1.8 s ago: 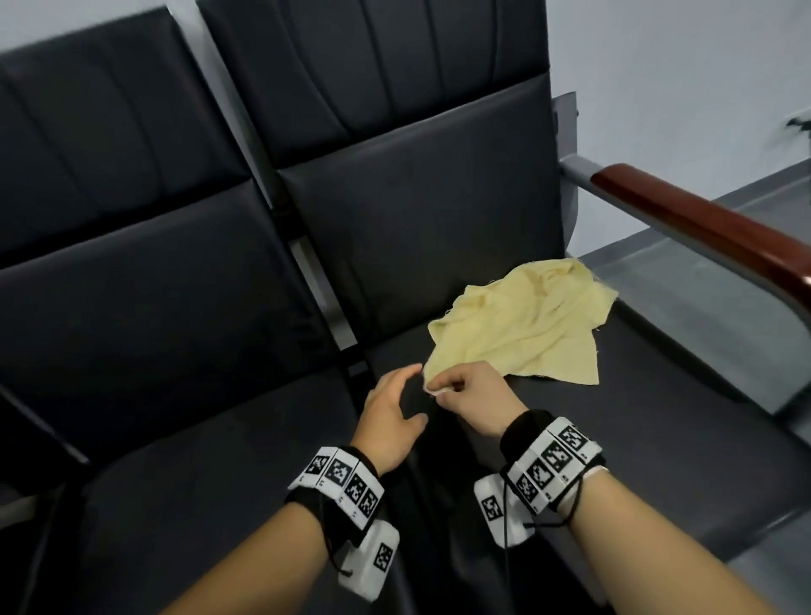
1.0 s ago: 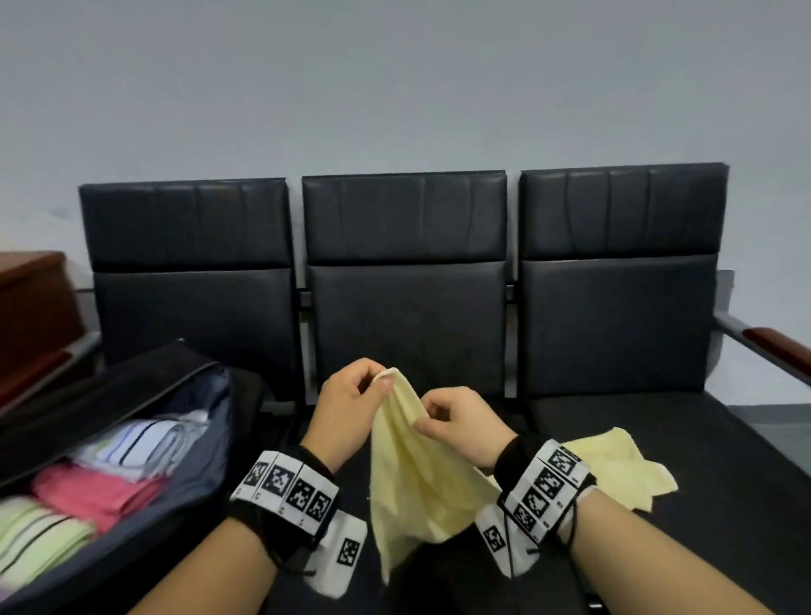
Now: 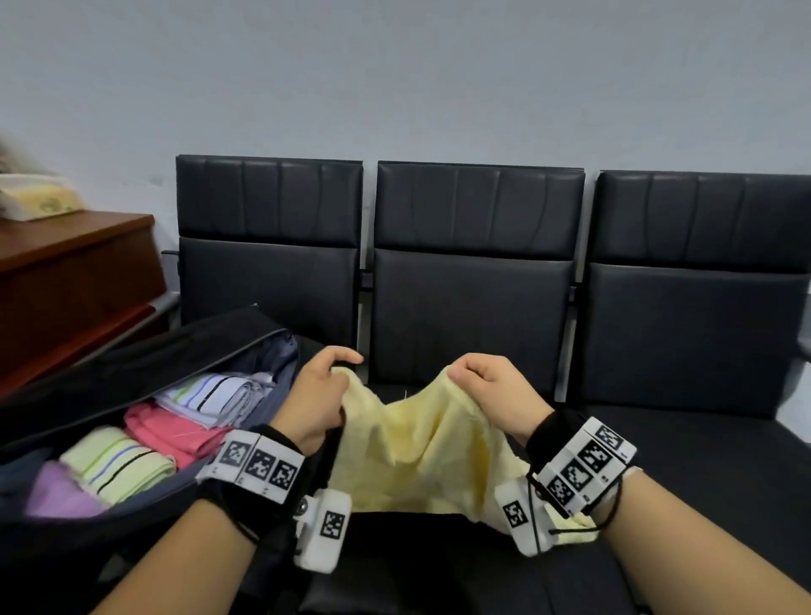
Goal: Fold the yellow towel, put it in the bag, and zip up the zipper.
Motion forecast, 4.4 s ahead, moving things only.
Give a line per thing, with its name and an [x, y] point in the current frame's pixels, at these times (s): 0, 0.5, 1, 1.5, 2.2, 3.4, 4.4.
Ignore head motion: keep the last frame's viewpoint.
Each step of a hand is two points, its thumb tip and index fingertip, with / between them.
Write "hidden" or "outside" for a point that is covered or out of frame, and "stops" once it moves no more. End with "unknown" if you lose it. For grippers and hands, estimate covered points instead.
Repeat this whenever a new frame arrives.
yellow towel: [424, 457] [442, 500] [433, 451] [387, 423] [439, 463] [415, 439] [412, 431]
left hand: [338, 386]/[362, 366] [435, 399]/[432, 400] [355, 337]/[355, 354] [301, 315]/[305, 332] [417, 354]/[437, 347] [391, 328]/[409, 325] [303, 338]/[313, 333]
right hand: [450, 369]/[452, 390] [429, 390]/[420, 394] [509, 415]/[500, 418] [520, 408]/[512, 408] [464, 380]/[448, 370] [449, 440]/[460, 441] [541, 383]/[539, 383]

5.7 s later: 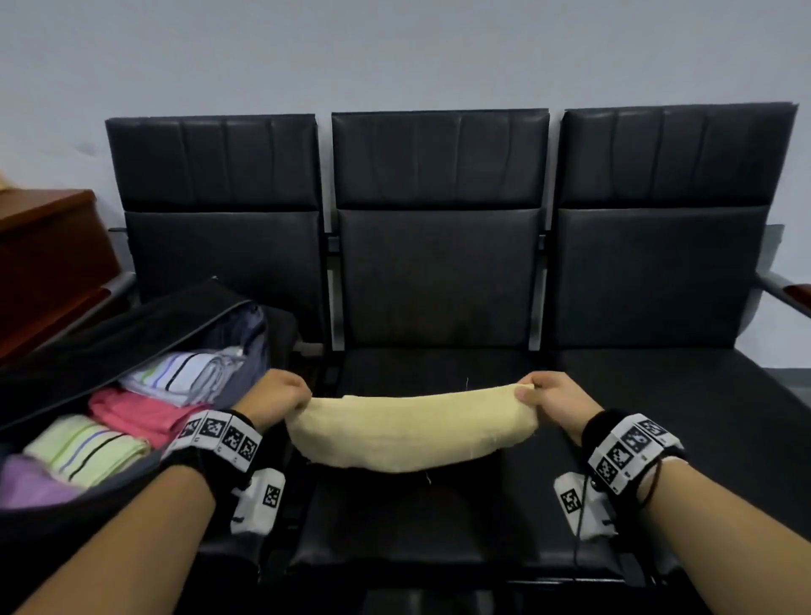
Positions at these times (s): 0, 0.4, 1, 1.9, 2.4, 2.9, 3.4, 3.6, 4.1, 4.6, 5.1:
yellow towel: [412, 431] [423, 458] [419, 450] [376, 449] [375, 448] [375, 437] [375, 430] [375, 429] [385, 433] [386, 445] [358, 416]
left hand: [304, 401]/[304, 407] [326, 423]/[335, 422] [330, 443]/[337, 433] [349, 408]/[363, 423] [339, 449]/[343, 422] [373, 464]/[379, 452] [359, 450]/[367, 450] [361, 451]/[364, 449] [350, 432]/[353, 424] [348, 433]/[348, 434] [369, 430]/[360, 382]
right hand: [517, 390]/[518, 399] [519, 418]/[515, 423] [490, 438]/[504, 441] [368, 398]/[369, 390] [394, 448]/[385, 433] [408, 483]/[385, 471] [394, 471]/[380, 441] [403, 462]/[387, 444] [414, 417]/[417, 412] [405, 439]/[412, 430] [350, 411]/[336, 378]

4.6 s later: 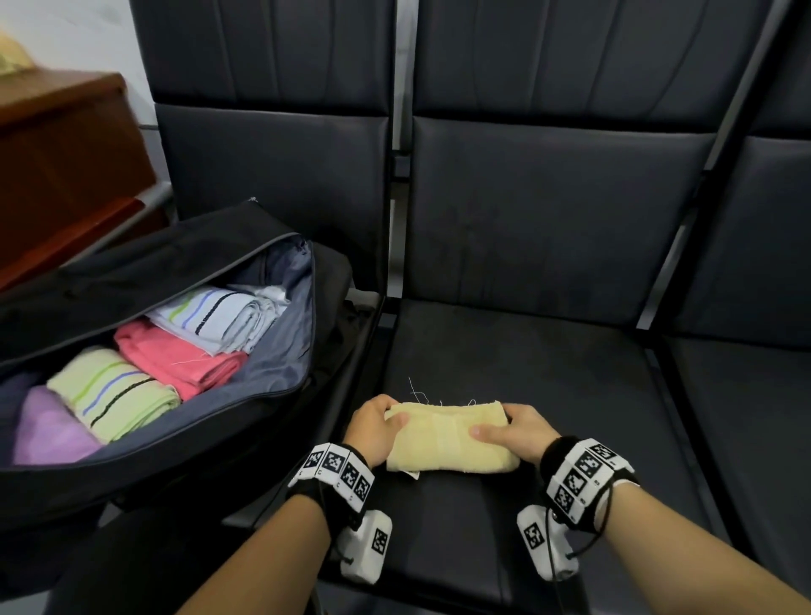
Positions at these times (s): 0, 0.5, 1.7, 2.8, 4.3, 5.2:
yellow towel: [449, 437] [428, 423] [105, 343] [35, 370] [35, 370] hidden
black duffel bag: [162, 377] [162, 377] [162, 377] [132, 378] [111, 369] [115, 366]
left hand: [403, 412]/[401, 413] [440, 442]/[430, 367] [106, 339]/[125, 342] outside outside [33, 414]/outside
right hand: [472, 433]/[480, 420] [417, 412]/[401, 363] [146, 339]/[135, 319] [8, 474]/outside outside [77, 367]/[59, 383]

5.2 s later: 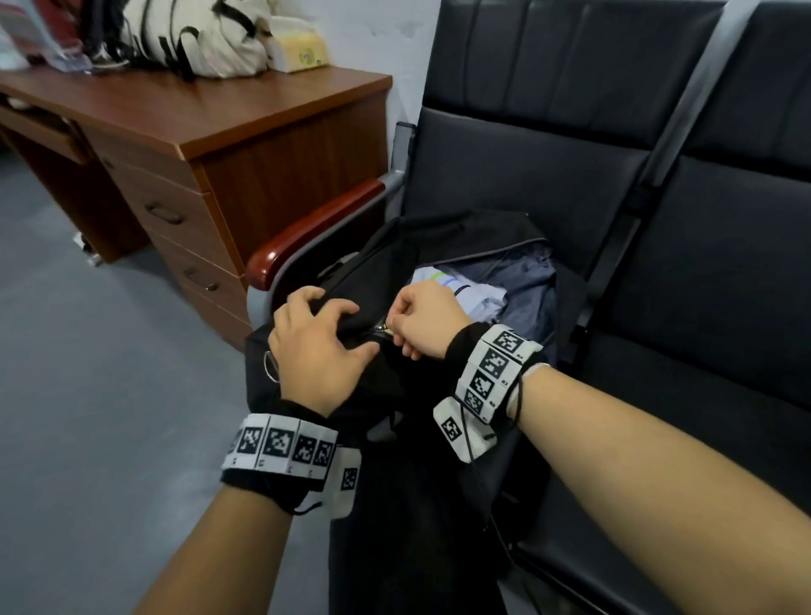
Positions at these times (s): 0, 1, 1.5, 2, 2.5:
black duffel bag: [412, 323] [406, 332] [425, 305] [459, 298] [466, 298]
left hand: [373, 344]/[355, 307] [461, 319]/[449, 288] [461, 277]/[460, 277] [541, 266]/[536, 269] [548, 271]/[546, 272]
right hand: [400, 318]/[393, 327] [505, 280]/[503, 287] [576, 249]/[575, 254] [591, 253]/[590, 256] [584, 267]/[586, 272]

